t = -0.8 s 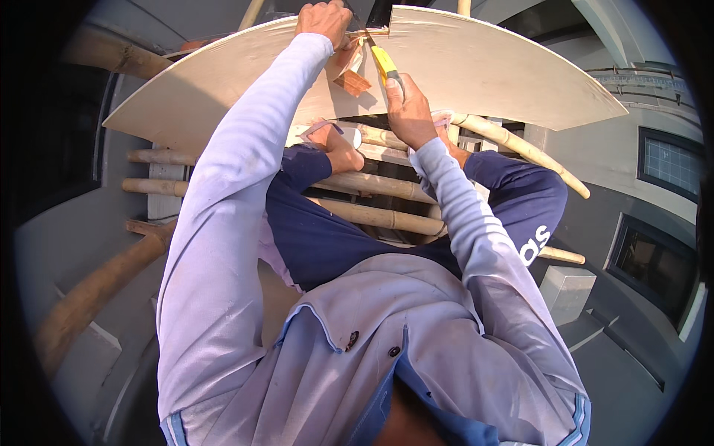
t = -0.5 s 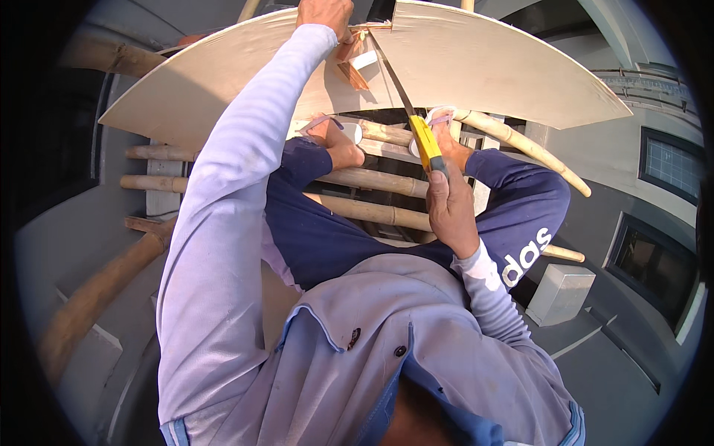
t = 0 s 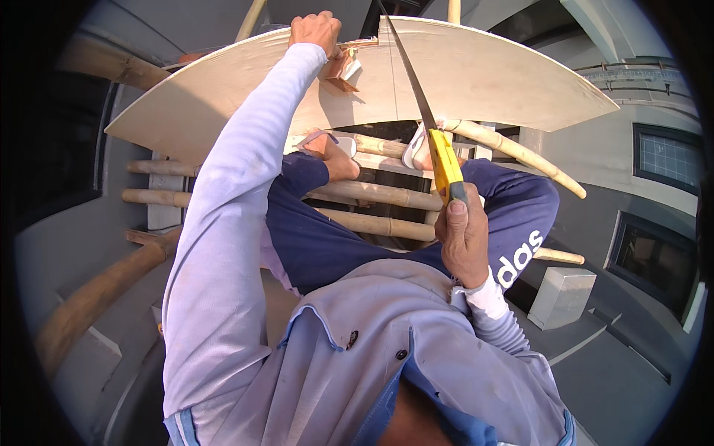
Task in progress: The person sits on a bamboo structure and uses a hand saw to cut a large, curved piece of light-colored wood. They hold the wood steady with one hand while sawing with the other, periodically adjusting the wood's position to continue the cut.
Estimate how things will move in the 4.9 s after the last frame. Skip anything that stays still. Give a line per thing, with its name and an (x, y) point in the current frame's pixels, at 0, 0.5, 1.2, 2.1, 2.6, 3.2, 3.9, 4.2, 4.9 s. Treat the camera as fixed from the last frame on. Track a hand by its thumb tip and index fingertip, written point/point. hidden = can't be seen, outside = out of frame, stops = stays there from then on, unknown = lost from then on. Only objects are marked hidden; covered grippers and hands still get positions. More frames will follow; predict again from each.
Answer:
hand saw with yellow handle: (435, 134) (420, 150) (397, 98) (418, 154) (378, 123) (386, 79) (391, 143) (402, 151) (391, 118)
right hand: (454, 204)/(442, 200) (437, 209)/(432, 202) (412, 145)/(410, 140) (436, 191)/(426, 187) (395, 167)/(395, 154) (397, 116)/(397, 123) (412, 197)/(406, 197) (423, 207)/(414, 204) (416, 165)/(409, 173)

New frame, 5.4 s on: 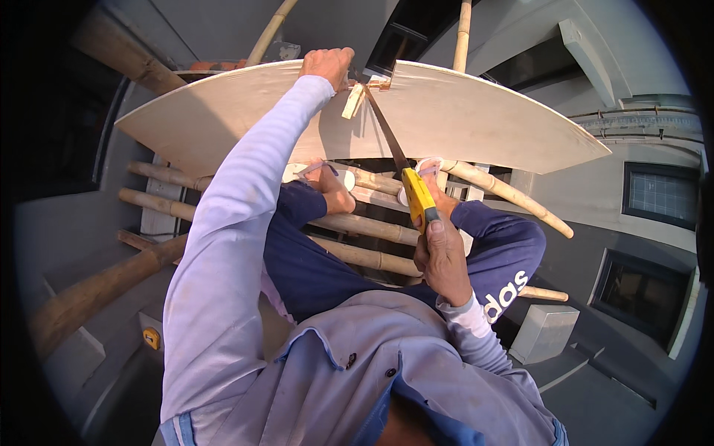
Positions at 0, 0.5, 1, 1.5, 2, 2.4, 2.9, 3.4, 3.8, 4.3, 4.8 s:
hand saw with yellow handle: (407, 173) (382, 125) (370, 124) (402, 167) (406, 177) (439, 226) (437, 202) (427, 163) (432, 198) (419, 169) (391, 119)
right hand: (434, 220)/(416, 230) (404, 179)/(390, 184) (388, 171)/(390, 174) (421, 211)/(414, 220) (427, 221)/(415, 231) (464, 283)/(440, 280) (454, 254)/(441, 252) (445, 209)/(429, 217) (443, 251)/(441, 243) (434, 227)/(443, 209) (406, 163)/(413, 150)

